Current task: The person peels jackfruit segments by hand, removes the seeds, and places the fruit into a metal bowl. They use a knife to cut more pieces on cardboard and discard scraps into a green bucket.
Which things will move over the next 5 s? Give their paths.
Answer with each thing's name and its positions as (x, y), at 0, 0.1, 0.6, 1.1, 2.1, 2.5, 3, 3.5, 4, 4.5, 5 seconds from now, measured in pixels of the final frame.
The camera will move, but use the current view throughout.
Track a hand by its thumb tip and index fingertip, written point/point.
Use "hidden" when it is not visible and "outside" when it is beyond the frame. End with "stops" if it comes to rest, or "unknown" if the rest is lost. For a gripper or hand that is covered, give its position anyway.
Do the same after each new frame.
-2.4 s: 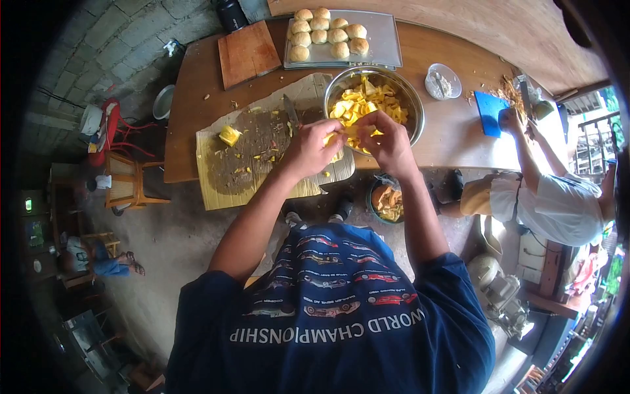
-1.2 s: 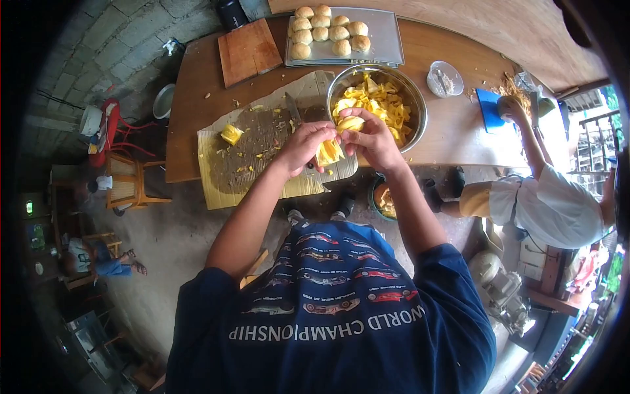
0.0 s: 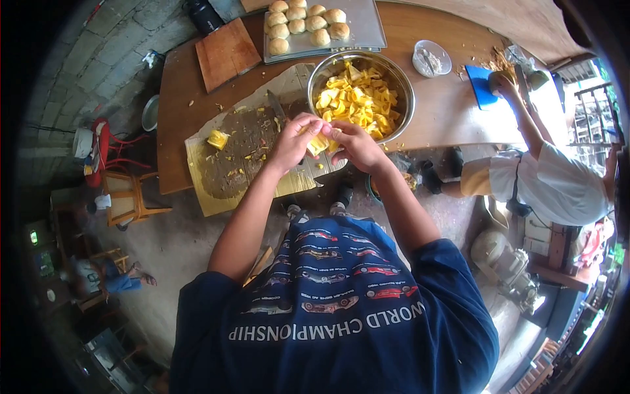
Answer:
yellow jackfruit segment: (337, 146) (338, 144) (422, 168) (401, 162) (347, 125) (386, 124) (455, 166) (483, 201) (477, 208) (421, 110) hidden
yellow jackfruit segment: (318, 145) (320, 146) (289, 151) (324, 155) (316, 131) (321, 129) (372, 146) (407, 160) (430, 170) (318, 144) (290, 148)
left hand: (319, 124)/(326, 128) (323, 124)/(330, 121) (288, 133)/(297, 129) (337, 148)/(338, 145) (327, 124)/(328, 119) (331, 117)/(333, 114) (440, 171)/(442, 160) (438, 179)/(437, 176) (435, 179)/(437, 175) (327, 151)/(325, 139) (291, 159)/(292, 131)
right hand: (328, 133)/(325, 130) (329, 130)/(323, 132) (413, 166)/(414, 168) (402, 167)/(401, 157) (350, 135)/(348, 127) (391, 130)/(392, 127) (459, 171)/(458, 170) (484, 208)/(486, 205) (478, 215)/(478, 208) (426, 112)/(424, 109) (308, 153)/(305, 135)

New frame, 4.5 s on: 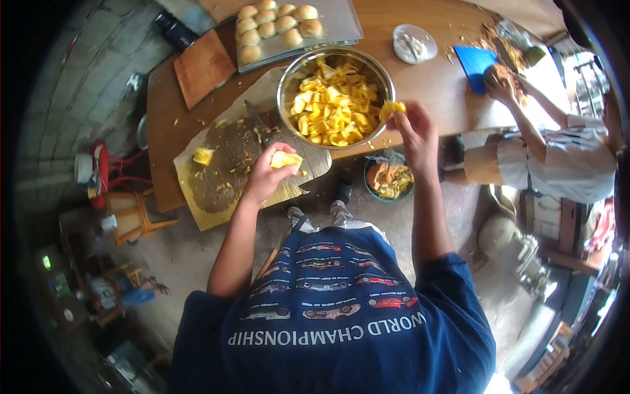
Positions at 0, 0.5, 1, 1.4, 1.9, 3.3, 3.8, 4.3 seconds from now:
yellow jackfruit segment: (285, 160) (252, 171) (242, 148) (233, 158) (230, 161) (269, 140) (273, 144) (282, 149)
left hand: (295, 165)/(292, 153) (256, 181)/(253, 152) (242, 157)/(238, 138) (235, 162)/(235, 142) (233, 167)/(227, 146) (262, 142)/(262, 127) (267, 145)/(269, 134) (281, 146)/(281, 132)
right hand: (397, 112)/(395, 107) (267, 176)/(264, 157) (256, 162)/(254, 143) (241, 171)/(238, 149) (243, 165)/(246, 149) (418, 176)/(419, 172) (422, 178)/(424, 178) (397, 155)/(396, 149)

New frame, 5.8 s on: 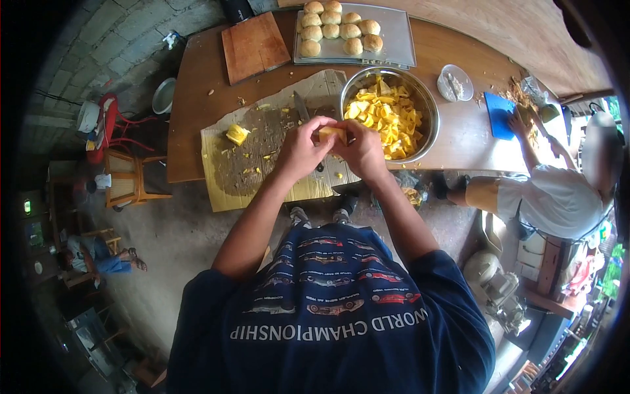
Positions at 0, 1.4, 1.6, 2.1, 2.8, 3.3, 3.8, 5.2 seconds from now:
yellow jackfruit segment: (332, 133) (303, 120) (315, 111) (291, 130) (277, 129) (276, 124) (281, 125) (272, 122)
small yellow jackfruit piece: hidden (289, 135) (280, 136) (257, 150) stops
left hand: (332, 137)/(336, 123) (280, 130)/(284, 124) (269, 132)/(270, 127) (288, 137)/(289, 123) (279, 135)/(281, 125) (267, 131)/(272, 122) (276, 130)/(278, 123) (270, 128)/(274, 122)
right hand: (331, 142)/(337, 128) (311, 117)/(309, 115) (323, 108)/(319, 107) (290, 131)/(294, 125) (278, 137)/(284, 128) (275, 139)/(274, 123) (276, 137)/(284, 126) (275, 129)/(280, 119)

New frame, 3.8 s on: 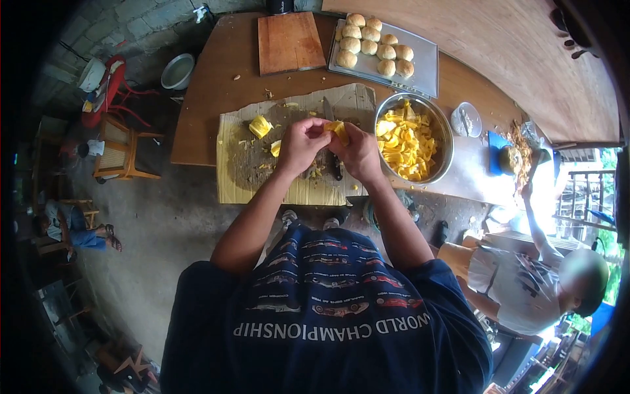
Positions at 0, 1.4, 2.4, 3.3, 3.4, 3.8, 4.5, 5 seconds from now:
yellow jackfruit segment: (336, 130) (326, 125) (328, 132) (330, 159) (334, 157) (333, 151) (248, 168) (254, 173)
left hand: (330, 134)/(331, 127) (321, 130)/(325, 126) (327, 131)/(331, 130) (332, 147)/(334, 152) (335, 150)/(338, 153) (330, 148)/(334, 150) (245, 165)/(251, 166) (253, 169)/(259, 170)
right hand: (331, 141)/(338, 133) (331, 134)/(335, 125) (336, 135)/(339, 126) (336, 151)/(338, 146) (341, 151)/(341, 148) (353, 152)/(349, 153) (348, 176)/(353, 169) (364, 181)/(363, 179)

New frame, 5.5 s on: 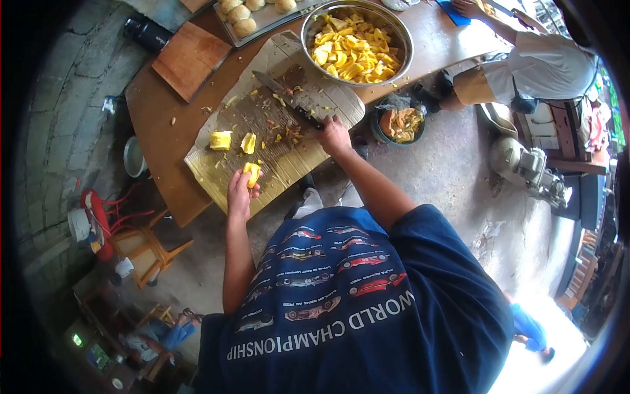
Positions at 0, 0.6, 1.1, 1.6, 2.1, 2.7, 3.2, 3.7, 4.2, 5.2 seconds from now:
yellow jackfruit segment: (252, 174) (260, 164) (259, 171) (253, 172) (258, 169) (263, 162) (255, 169) (257, 167) (265, 156) (238, 128)
left hand: (248, 173)/(253, 169) (257, 163)/(261, 160) (254, 170)/(258, 167) (249, 171)/(254, 168) (256, 165)/(261, 163) (260, 161)/(264, 158) (251, 168)/(255, 166) (253, 164)/(258, 162) (265, 154)/(266, 152) (236, 136)/(235, 127)
right hand: (318, 133)/(326, 122) (325, 129)/(327, 125) (320, 147)/(321, 140) (309, 147)/(311, 134) (329, 137)/(330, 132) (302, 133)/(300, 129) (302, 138)/(302, 131) (371, 118)/(369, 119) (421, 123)/(424, 127) (268, 124)/(266, 119)

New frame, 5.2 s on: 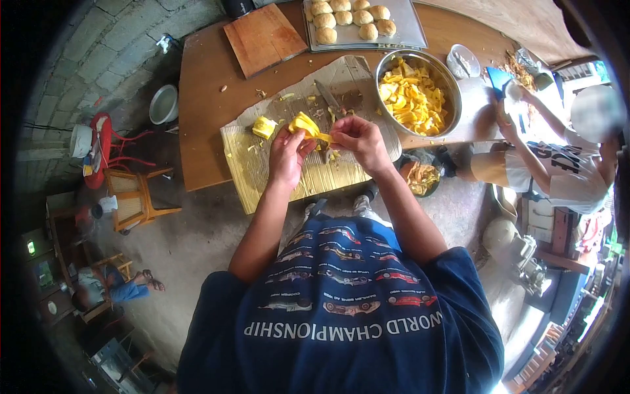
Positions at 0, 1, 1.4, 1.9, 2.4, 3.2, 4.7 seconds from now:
yellow jackfruit segment: (305, 125) (392, 107) (410, 85) hidden hidden hidden hidden
small yellow jackfruit piece: (290, 141) (290, 141) (290, 141) (290, 141) (290, 141) (289, 133) (352, 97)
left hand: (300, 131)/(301, 123) (389, 106)/(388, 100) (412, 88)/(410, 78) (385, 80)/(383, 72) (317, 160)/(313, 154) (291, 137)/(285, 131) (350, 109)/(343, 104)
right hand: (336, 134)/(334, 129) (419, 111)/(415, 109) (483, 108)/(479, 105) (456, 98)/(453, 95) (419, 85)/(417, 83) (415, 80)/(415, 70) (369, 109)/(371, 103)

